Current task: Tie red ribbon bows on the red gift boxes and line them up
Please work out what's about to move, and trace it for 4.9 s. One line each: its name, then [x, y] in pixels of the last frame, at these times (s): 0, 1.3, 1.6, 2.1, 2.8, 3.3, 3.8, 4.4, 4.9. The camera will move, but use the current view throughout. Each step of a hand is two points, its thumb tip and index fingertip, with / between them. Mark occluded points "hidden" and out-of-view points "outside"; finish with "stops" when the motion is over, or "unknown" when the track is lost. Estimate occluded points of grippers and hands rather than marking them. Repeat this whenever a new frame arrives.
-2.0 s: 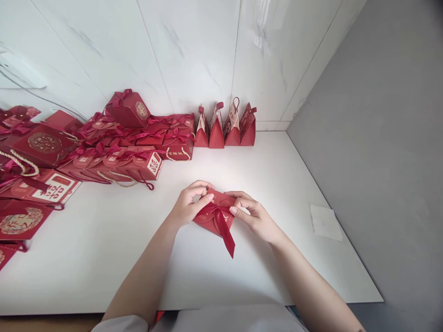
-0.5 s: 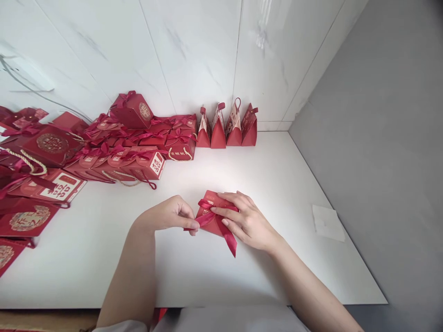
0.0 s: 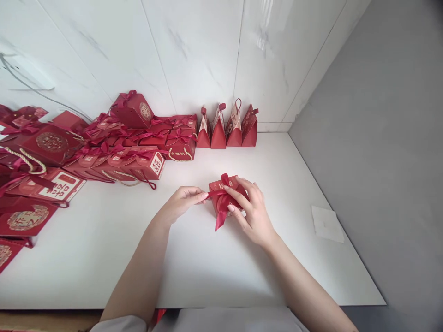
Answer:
red gift box with ribbon bow: [226, 196] [219, 201] [220, 203] [220, 204] [221, 205] stops
left hand: [209, 194]/[209, 201] [205, 188]/[206, 179] [213, 194]/[215, 190] [218, 196]/[221, 192] [211, 188]/[216, 192] [212, 189]/[213, 197] [211, 190]/[208, 201] [215, 193]/[215, 191] [219, 204]/[222, 204]
right hand: [231, 206]/[225, 189] [237, 203]/[238, 184] [238, 201]/[237, 200] [232, 213]/[235, 220] [245, 195]/[244, 214] [236, 205]/[236, 217] [237, 207]/[241, 217] [240, 205]/[242, 213] [241, 204]/[242, 211]

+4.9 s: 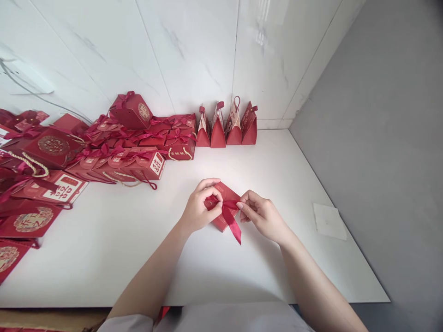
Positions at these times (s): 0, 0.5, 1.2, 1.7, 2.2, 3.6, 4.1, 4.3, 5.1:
red gift box with ribbon bow: [223, 205] [220, 201] [214, 184] [213, 184] [225, 189] [226, 203] [230, 205] [230, 205] [230, 201]
left hand: [219, 203]/[222, 203] [218, 203]/[217, 184] [214, 200]/[200, 169] [216, 198]/[195, 171] [219, 204]/[209, 174] [204, 188]/[206, 203] [213, 202]/[204, 210] [213, 202]/[206, 210] [204, 204]/[206, 196]
right hand: [240, 203]/[242, 210] [244, 197]/[243, 198] [240, 202]/[242, 208] [231, 208]/[228, 208] [235, 200]/[238, 173] [254, 196]/[248, 199] [249, 198]/[254, 205] [248, 195]/[254, 203] [261, 180]/[260, 184]

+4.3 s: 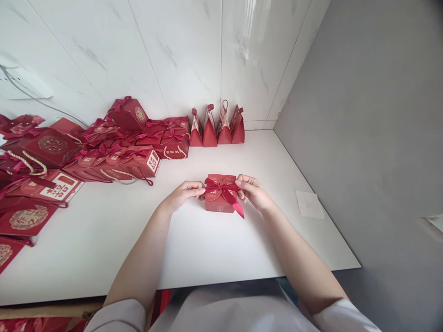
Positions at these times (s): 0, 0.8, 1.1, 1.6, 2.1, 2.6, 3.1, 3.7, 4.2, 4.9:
red gift box with ribbon bow: [221, 193] [222, 191] [222, 191] [218, 179] [214, 180] [205, 168] [204, 170] [204, 169] [205, 167] [173, 162]
left hand: [206, 190]/[200, 198] [198, 194]/[200, 188] [206, 213]/[207, 174] [213, 196]/[206, 169] [209, 197]/[205, 170] [191, 174]/[198, 167] [193, 177]/[199, 168] [191, 175]/[199, 170] [203, 183]/[191, 164] [165, 167]/[188, 166]
right hand: [236, 181]/[241, 188] [248, 171]/[247, 175] [240, 172]/[240, 177] [235, 179]/[233, 170] [225, 198]/[218, 171] [215, 176]/[215, 163] [220, 177]/[215, 163] [216, 178]/[218, 163] [213, 181]/[222, 161] [213, 184]/[209, 176]

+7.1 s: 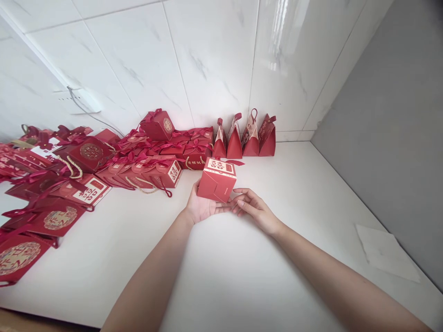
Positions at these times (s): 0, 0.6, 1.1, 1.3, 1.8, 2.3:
red gift box with ribbon bow: [217, 180] [228, 184] [233, 188] [232, 188] [227, 184] [230, 190]
left hand: [203, 180]/[229, 187] [226, 198]/[221, 178] [230, 202]/[224, 178] [229, 199]/[224, 178] [211, 184]/[222, 179] [195, 176]/[210, 189]
right hand: [240, 200]/[235, 193] [246, 195]/[248, 175] [244, 194]/[244, 176] stops

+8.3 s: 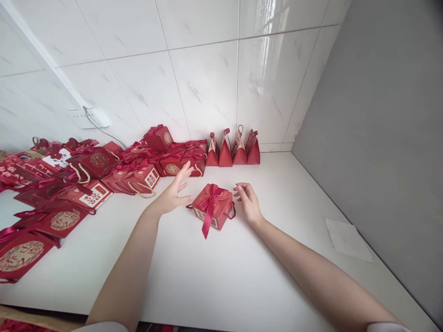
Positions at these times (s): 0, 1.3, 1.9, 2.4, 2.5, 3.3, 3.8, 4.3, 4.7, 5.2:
red gift box with ribbon bow and red cord handle: [213, 206] [206, 214] [205, 214] [205, 214] [206, 214] [201, 216] [203, 215] [206, 215] [213, 215] [213, 217]
left hand: [196, 197]/[193, 166] [193, 196]/[189, 196] [196, 204]/[191, 205] [197, 200]/[197, 207] [197, 200]/[196, 208] [200, 200]/[202, 205] [201, 198]/[202, 200] [195, 216]/[189, 225] [201, 202]/[200, 208] [203, 214]/[193, 220]
right hand: [240, 187]/[237, 186] [223, 209]/[227, 217] [224, 207]/[225, 216] [225, 207]/[228, 215] [226, 207]/[229, 215] [207, 253]/[206, 257] [223, 254]/[225, 257] [220, 213]/[219, 210] [223, 214]/[230, 218] [225, 212]/[235, 217]

